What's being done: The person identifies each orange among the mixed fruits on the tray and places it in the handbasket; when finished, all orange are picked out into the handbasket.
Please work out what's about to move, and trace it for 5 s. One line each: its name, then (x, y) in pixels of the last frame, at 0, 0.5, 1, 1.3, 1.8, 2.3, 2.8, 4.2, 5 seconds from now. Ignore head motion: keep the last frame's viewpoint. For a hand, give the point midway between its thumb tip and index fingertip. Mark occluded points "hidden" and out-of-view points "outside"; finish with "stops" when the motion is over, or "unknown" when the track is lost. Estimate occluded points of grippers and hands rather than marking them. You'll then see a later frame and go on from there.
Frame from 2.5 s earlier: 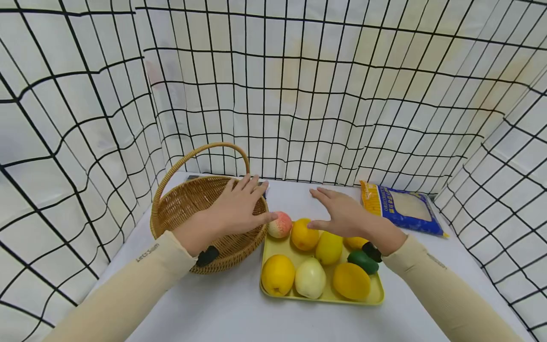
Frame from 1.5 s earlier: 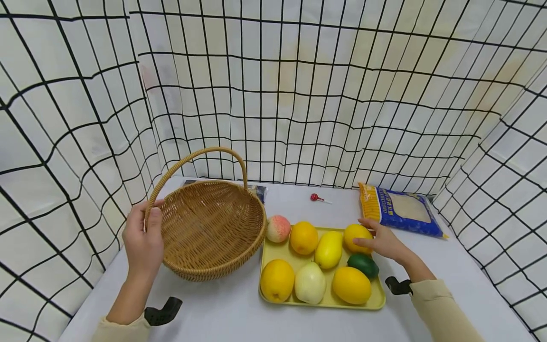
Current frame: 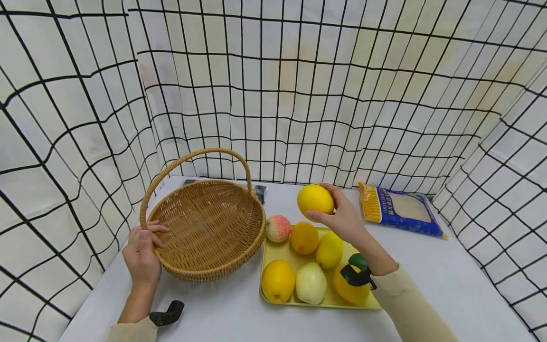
orange: (315, 201) (276, 209) (232, 223) (214, 232) (198, 254) (199, 260) (214, 250) stops
right hand: (303, 198) (264, 204) (222, 220) (203, 227) (187, 248) (187, 254) (191, 244) (314, 248) (343, 250)

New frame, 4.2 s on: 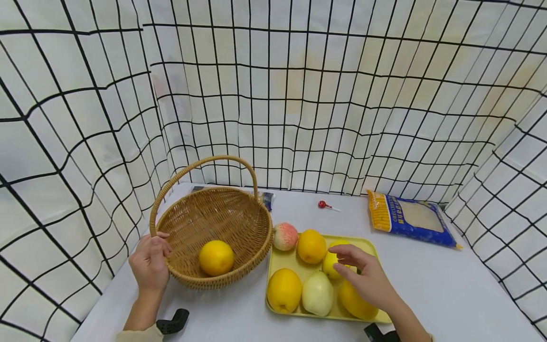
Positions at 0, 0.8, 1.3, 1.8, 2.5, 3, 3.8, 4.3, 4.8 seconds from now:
orange: (357, 299) (357, 299) (357, 299) (357, 299) (357, 295) (360, 265) (326, 245) (286, 239) (249, 237)
right hand: (321, 256) (351, 258) (347, 275) (338, 286) (339, 284) (347, 252) (314, 233) (275, 229) (237, 229)

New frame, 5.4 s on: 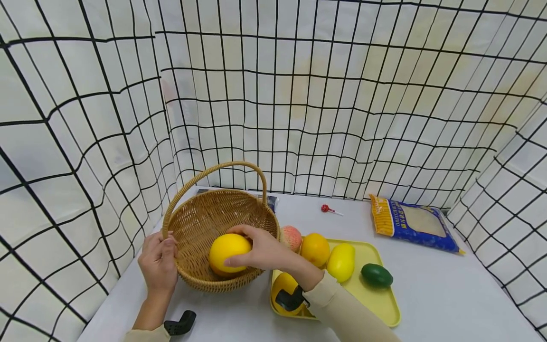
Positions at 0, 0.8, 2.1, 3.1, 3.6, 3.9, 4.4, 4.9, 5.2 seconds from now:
orange: (230, 254) (220, 267) (224, 259) stops
orange: (315, 250) (315, 250) (315, 250) (315, 250) (316, 249) (316, 249) (315, 246) (319, 233) (316, 226)
right hand: (217, 245) (207, 259) (291, 231) (304, 235) (302, 240) (301, 243) (301, 240) (305, 226) (304, 218)

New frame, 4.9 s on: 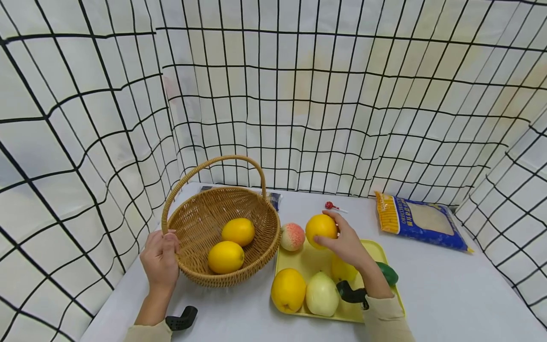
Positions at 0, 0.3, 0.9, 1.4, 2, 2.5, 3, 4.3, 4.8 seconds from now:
orange: (321, 231) (318, 224) (291, 227) (271, 226) (255, 235) (252, 237) stops
right hand: (308, 223) (307, 215) (281, 220) (261, 221) (241, 230) (246, 232) (257, 229) (271, 272) (274, 280)

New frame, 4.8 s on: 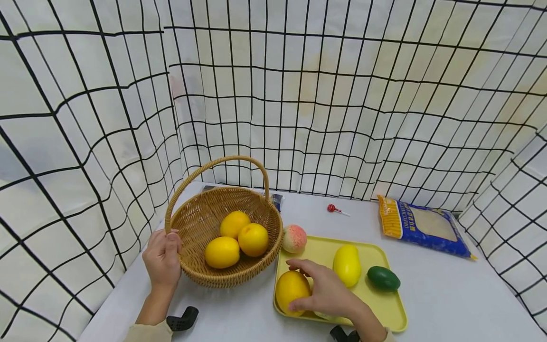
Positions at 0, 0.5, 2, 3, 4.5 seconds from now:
orange: (292, 293) (295, 291) (277, 239) (235, 255) (237, 258)
right hand: (276, 282) (278, 284) (265, 234) (221, 248) (283, 228)

